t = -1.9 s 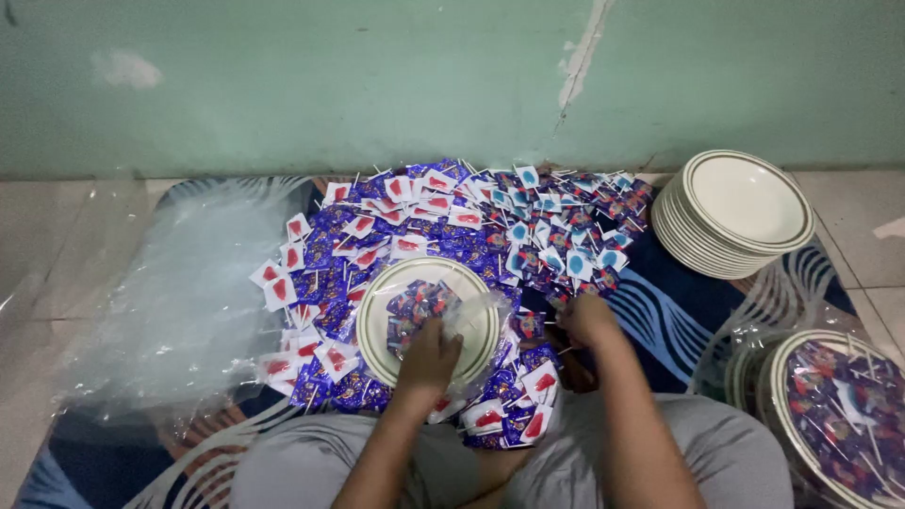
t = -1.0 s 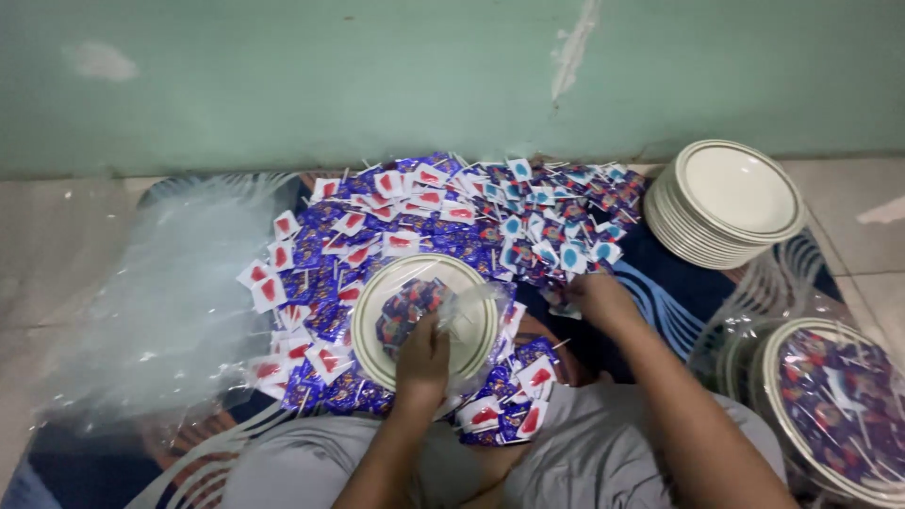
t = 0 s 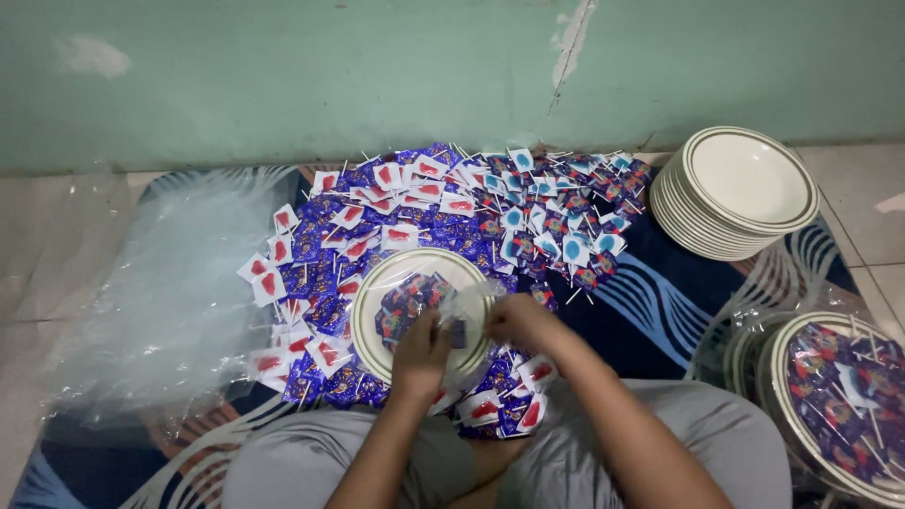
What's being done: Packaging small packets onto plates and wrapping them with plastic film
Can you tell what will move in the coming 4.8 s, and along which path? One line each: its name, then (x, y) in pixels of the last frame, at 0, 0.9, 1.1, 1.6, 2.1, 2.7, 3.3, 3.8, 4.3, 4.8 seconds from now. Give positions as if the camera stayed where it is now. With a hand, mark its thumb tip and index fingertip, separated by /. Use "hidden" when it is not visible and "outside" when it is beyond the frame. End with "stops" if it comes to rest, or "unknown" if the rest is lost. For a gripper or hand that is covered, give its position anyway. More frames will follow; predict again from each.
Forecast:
blue lollipop packet: hidden hidden hidden hidden (592, 278) (590, 286) (454, 340) hidden hidden hidden
blue lollipop packet: hidden hidden hidden hidden hidden hidden (564, 264) (570, 267) (556, 242) hidden
right hand: (486, 338)/(486, 336) (550, 292)/(526, 286) (561, 292)/(545, 283) (568, 308)/(566, 312) (474, 316)/(463, 309) (588, 297)/(602, 294) (486, 344)/(492, 349) (589, 280)/(592, 285) (576, 271)/(582, 285) (454, 311)/(456, 327)

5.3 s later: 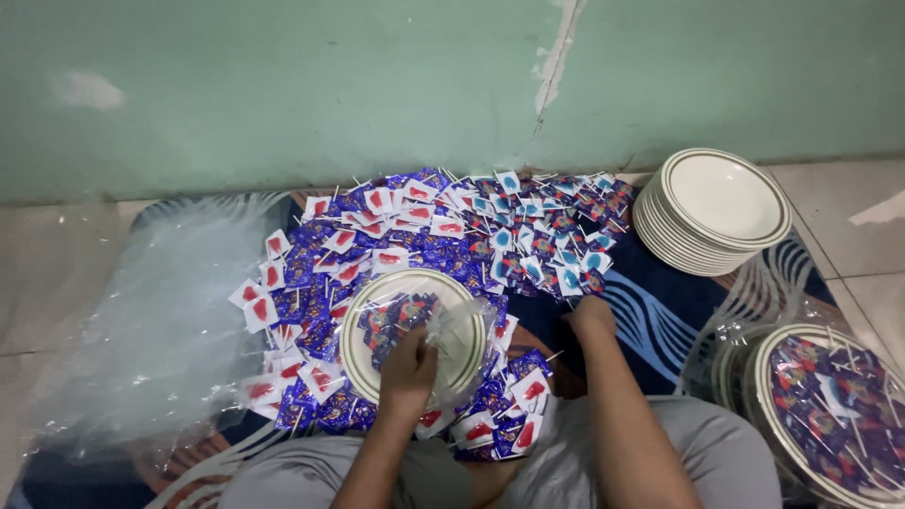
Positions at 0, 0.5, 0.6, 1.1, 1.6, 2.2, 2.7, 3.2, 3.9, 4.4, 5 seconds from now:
blue lollipop packet: (568, 281) (501, 334) (469, 344) hidden hidden hidden hidden hidden hidden hidden hidden
blue lollipop packet: hidden (568, 284) (568, 284) (568, 284) (553, 288) (448, 355) hidden hidden hidden hidden hidden
blue lollipop packet: hidden hidden (581, 291) (581, 291) (581, 291) (581, 291) (581, 291) (580, 300) (458, 352) hidden hidden
left hand: (431, 346)/(439, 338) (432, 345)/(440, 342) (432, 345)/(440, 351) (430, 347)/(439, 341) (432, 345)/(440, 342) (440, 348)/(435, 338) (437, 348)/(434, 335) (389, 333)/(395, 323) (440, 344)/(443, 341) stops
right hand: (563, 318)/(581, 313) (544, 338)/(547, 341) (512, 354)/(514, 349) (499, 298)/(496, 299) (550, 306)/(566, 291) (445, 337)/(445, 335) (506, 325)/(497, 321) (577, 308)/(577, 289) (480, 354)/(491, 359) (456, 327)/(454, 331) (478, 324)/(480, 338)

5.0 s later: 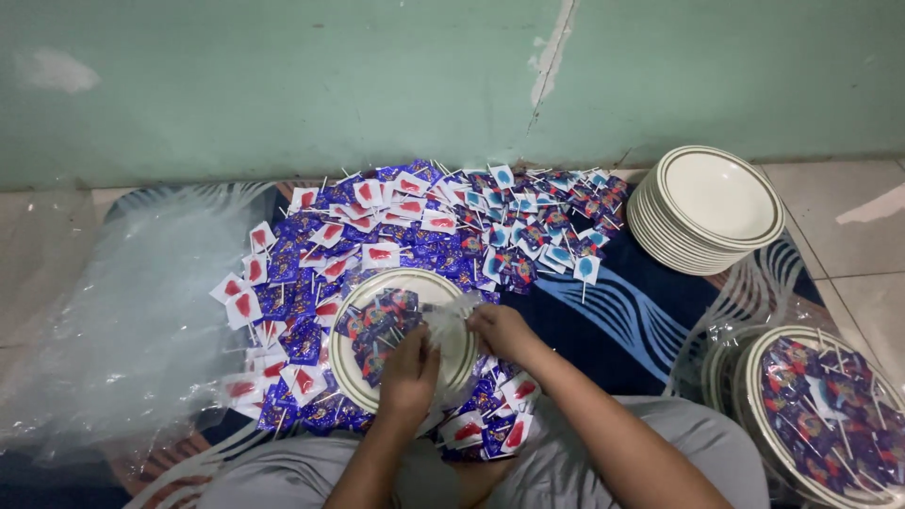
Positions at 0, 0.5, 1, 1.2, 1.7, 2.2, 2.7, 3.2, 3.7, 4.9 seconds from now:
blue lollipop packet: (587, 269) (587, 269) (555, 289) (493, 330) hidden hidden hidden hidden hidden hidden
blue lollipop packet: hidden hidden hidden hidden hidden hidden (543, 279) (485, 321) hidden hidden
left hand: (436, 344)/(438, 334) (433, 343)/(437, 342) (431, 342)/(435, 333) (437, 346)/(431, 329) (441, 343)/(439, 335) (438, 345)/(434, 328) (428, 342)/(433, 328) (431, 341)/(435, 343) (432, 345)/(433, 323) (364, 325)/(340, 306)
right hand: (470, 321)/(472, 335) (507, 297)/(495, 303) (580, 298)/(577, 301) (542, 338)/(535, 342) (437, 349)/(445, 355) (440, 354)/(442, 359) (548, 287)/(540, 269) (511, 322)/(508, 318) (451, 333)/(447, 335) (581, 282)/(576, 272)

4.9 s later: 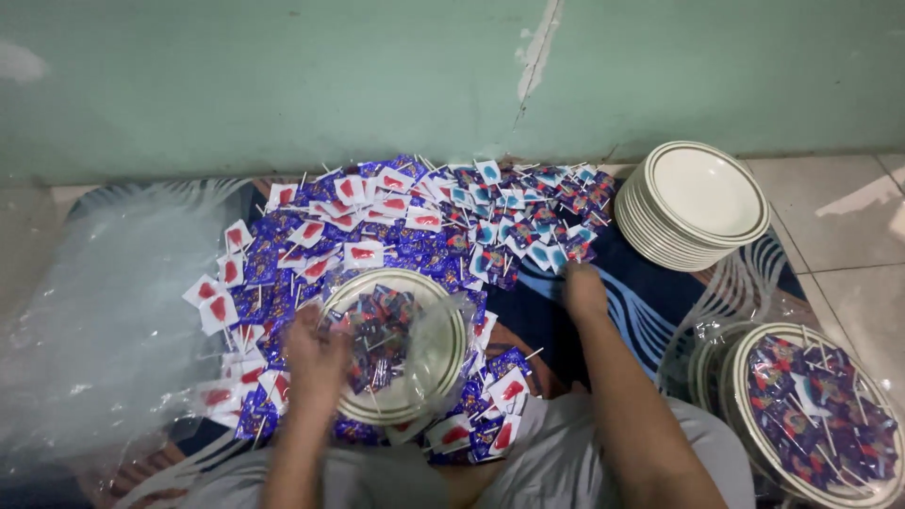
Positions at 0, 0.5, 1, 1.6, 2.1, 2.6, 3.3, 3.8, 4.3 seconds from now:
blue lollipop packet: (560, 287) (511, 309) hidden hidden hidden hidden hidden hidden hidden
blue lollipop packet: hidden hidden (543, 258) (543, 258) (461, 346) hidden hidden hidden hidden
blue lollipop packet: hidden hidden hidden hidden hidden hidden hidden (517, 271) (506, 296)
left hand: (353, 330)/(327, 310) (264, 327)/(262, 321) (317, 331)/(307, 328) stops
right hand: (573, 279)/(567, 269) (541, 324)/(532, 321) (439, 345)/(441, 346) (557, 290)/(564, 278) (505, 345)/(501, 354) (443, 361)/(442, 360) (504, 276)/(515, 276) (515, 272)/(526, 278) (535, 308)/(535, 302)

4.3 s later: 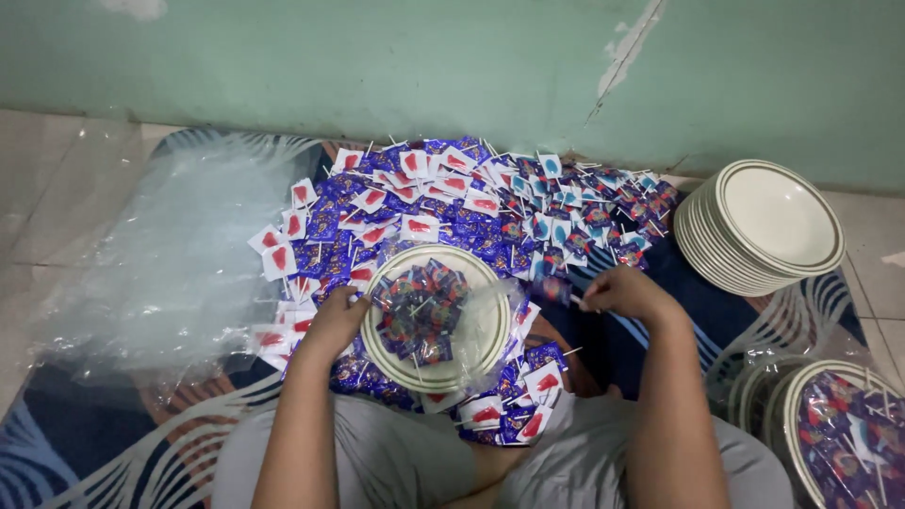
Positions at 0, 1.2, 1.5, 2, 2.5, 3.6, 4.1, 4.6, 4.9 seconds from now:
blue lollipop packet: hidden hidden hidden (565, 273) (547, 297) hidden hidden hidden hidden
blue lollipop packet: hidden hidden hidden hidden hidden (542, 285) (531, 318) hidden hidden
right hand: (583, 307)/(583, 301) (560, 277)/(560, 256) (573, 279)/(559, 263) (575, 288)/(557, 267) (571, 301)/(565, 294) (562, 282)/(561, 279) (563, 319)/(559, 314) (545, 283)/(541, 278) (569, 280)/(558, 262)

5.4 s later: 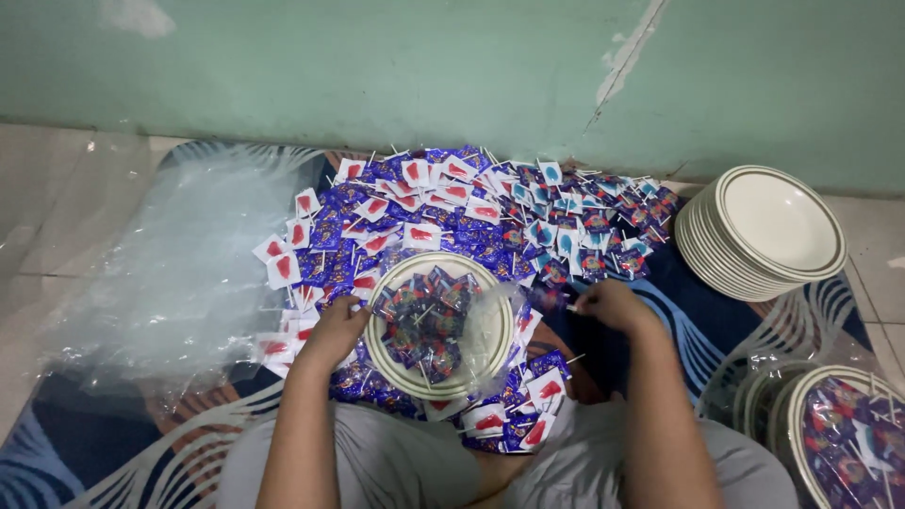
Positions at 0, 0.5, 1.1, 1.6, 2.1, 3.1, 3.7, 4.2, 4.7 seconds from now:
blue lollipop packet: hidden hidden (581, 285) (589, 265) (492, 342) hidden hidden hidden hidden
blue lollipop packet: hidden hidden hidden hidden (588, 266) (588, 266) (538, 326) hidden hidden
right hand: (578, 307)/(574, 305) (489, 328)/(481, 332) (578, 289)/(584, 284) (591, 273)/(593, 277) (535, 333)/(530, 341) (596, 287)/(601, 293) (577, 345)/(574, 337) (509, 310)/(505, 312) (571, 299)/(559, 267)

